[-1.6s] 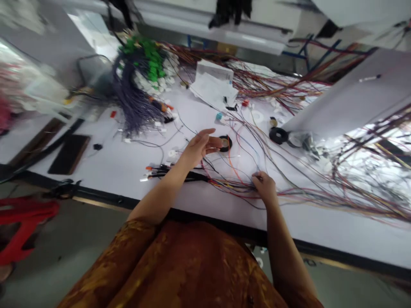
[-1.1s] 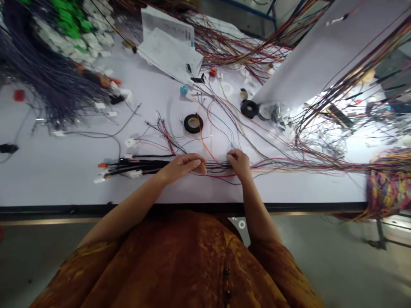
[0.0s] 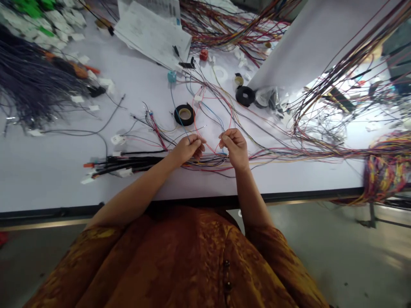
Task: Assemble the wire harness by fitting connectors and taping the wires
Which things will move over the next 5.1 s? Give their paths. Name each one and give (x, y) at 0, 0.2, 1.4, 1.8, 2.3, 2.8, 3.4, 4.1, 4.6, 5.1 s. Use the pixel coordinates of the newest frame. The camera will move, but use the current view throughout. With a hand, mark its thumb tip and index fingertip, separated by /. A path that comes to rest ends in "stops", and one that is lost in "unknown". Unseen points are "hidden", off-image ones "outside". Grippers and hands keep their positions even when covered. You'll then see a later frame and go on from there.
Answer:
multicolored wire harness with black sleeves: (211, 159) (207, 161) (169, 171) (165, 174) (159, 176) (159, 174) (160, 173) (187, 162) (201, 161) (202, 162)
narrow white connector: (87, 181) (87, 181) (103, 180) (109, 178) (91, 183) (90, 185) (91, 188) (102, 196) hidden hidden
left hand: (205, 142)/(206, 143) (206, 148)/(211, 148) (58, 175)/(90, 176) (78, 180)/(96, 176) (69, 192)/(72, 183) (72, 192)/(76, 183) (84, 193)/(86, 182) (105, 200)/(107, 194) (123, 187)/(131, 176) unknown
right hand: (224, 136)/(225, 136) (210, 143)/(211, 144) (98, 192)/(103, 195) (94, 183)/(97, 187) (97, 180)/(101, 183) (100, 179)/(106, 182) (104, 182)/(108, 190) (170, 170)/(169, 170) (222, 145)/(221, 147) (225, 148)/(224, 145)

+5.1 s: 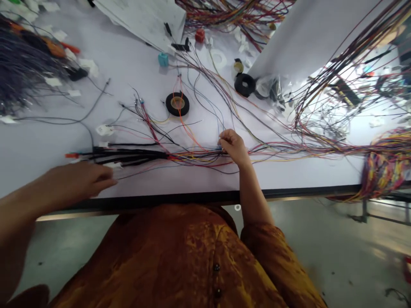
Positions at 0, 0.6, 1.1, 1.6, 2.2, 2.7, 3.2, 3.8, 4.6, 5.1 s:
multicolored wire harness with black sleeves: (196, 156) (198, 156) (200, 155) (197, 156) (175, 158) (166, 156) (155, 152) (174, 148) (172, 148) (169, 148)
white multi-pin connector: (104, 130) (104, 130) (104, 130) hidden hidden (100, 129) (85, 110) (101, 117) (97, 118) (89, 118)
right hand: (221, 142)/(220, 139) (205, 143)/(205, 146) (213, 137)/(213, 138) (214, 136)/(214, 137) (168, 118)/(171, 103) (91, 108)/(99, 114) (99, 104)/(108, 109) (110, 121)/(120, 128) (108, 124)/(117, 131) (103, 124)/(111, 130)

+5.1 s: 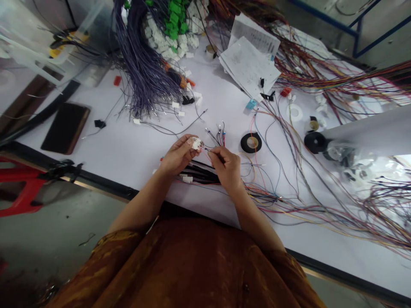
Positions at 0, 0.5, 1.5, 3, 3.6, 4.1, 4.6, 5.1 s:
multicolored wire harness with black sleeves: (247, 188) (248, 188) (246, 188) (242, 191) (232, 185) stops
left hand: (194, 139)/(197, 139) (195, 140)/(198, 141) (197, 142)/(198, 144) (198, 142)/(190, 135) (230, 190)/(228, 191) (230, 184)/(233, 185) (233, 181)/(231, 184) (234, 179)/(230, 181)
right hand: (209, 154)/(209, 159) (209, 158)/(209, 164) (209, 151)/(208, 155) (257, 194)/(250, 191) (241, 189)/(240, 188) (244, 186)/(241, 188) (239, 187)/(240, 183) (236, 183)/(237, 185)

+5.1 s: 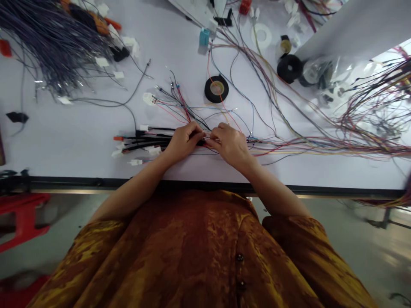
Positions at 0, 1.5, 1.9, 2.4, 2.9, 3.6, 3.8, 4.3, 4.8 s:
left hand: (205, 134)/(203, 137) (199, 128)/(200, 128) (194, 121)/(200, 123) (203, 130)/(208, 127) (211, 135)/(210, 135) (215, 138)/(211, 140) (212, 138)/(210, 138) (208, 129)/(208, 134) (186, 113)/(190, 121)
right hand: (208, 138)/(211, 140) (220, 132)/(221, 126) (214, 137)/(211, 135) (219, 131)/(218, 134) (222, 132)/(225, 138) (226, 133)/(227, 138) (232, 134)/(231, 138) (225, 137)/(226, 134) (226, 136)/(228, 135)

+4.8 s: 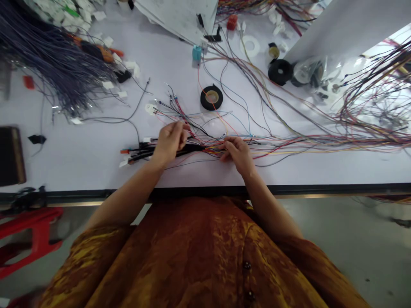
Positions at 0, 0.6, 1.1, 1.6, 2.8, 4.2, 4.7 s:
multicolored wire harness with black sleeves: (211, 148) (208, 148) (207, 146) (209, 147) (201, 135) (205, 137) (206, 137)
white multi-pin connector: (150, 109) (150, 109) (150, 109) (152, 106) (140, 106) (143, 107) (149, 109)
left hand: (184, 123)/(188, 130) (167, 99)/(176, 111) (177, 100)/(183, 103) (156, 113)/(156, 103) (133, 103)/(141, 101) (138, 104)/(145, 103) (143, 107)/(150, 106)
right hand: (224, 141)/(226, 140) (198, 141)/(194, 144) (193, 133)/(194, 139) (161, 75)/(160, 78) (157, 106)/(165, 115) (161, 108)/(172, 116) (159, 108)/(169, 117)

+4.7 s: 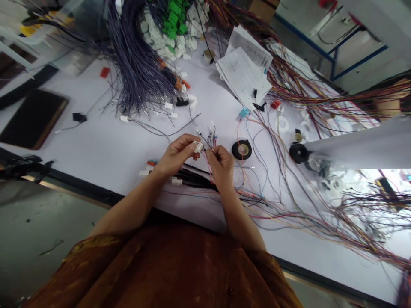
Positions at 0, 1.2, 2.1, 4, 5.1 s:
multicolored wire harness with black sleeves: (236, 194) (237, 196) (238, 193) (238, 201) (228, 192)
white multi-pin connector: (198, 147) (193, 149) (197, 148) hidden (187, 149)
right hand: (206, 150)/(210, 159) (208, 152)/(207, 159) (206, 152)/(207, 161) (235, 176)/(230, 168) (214, 163)/(213, 162)

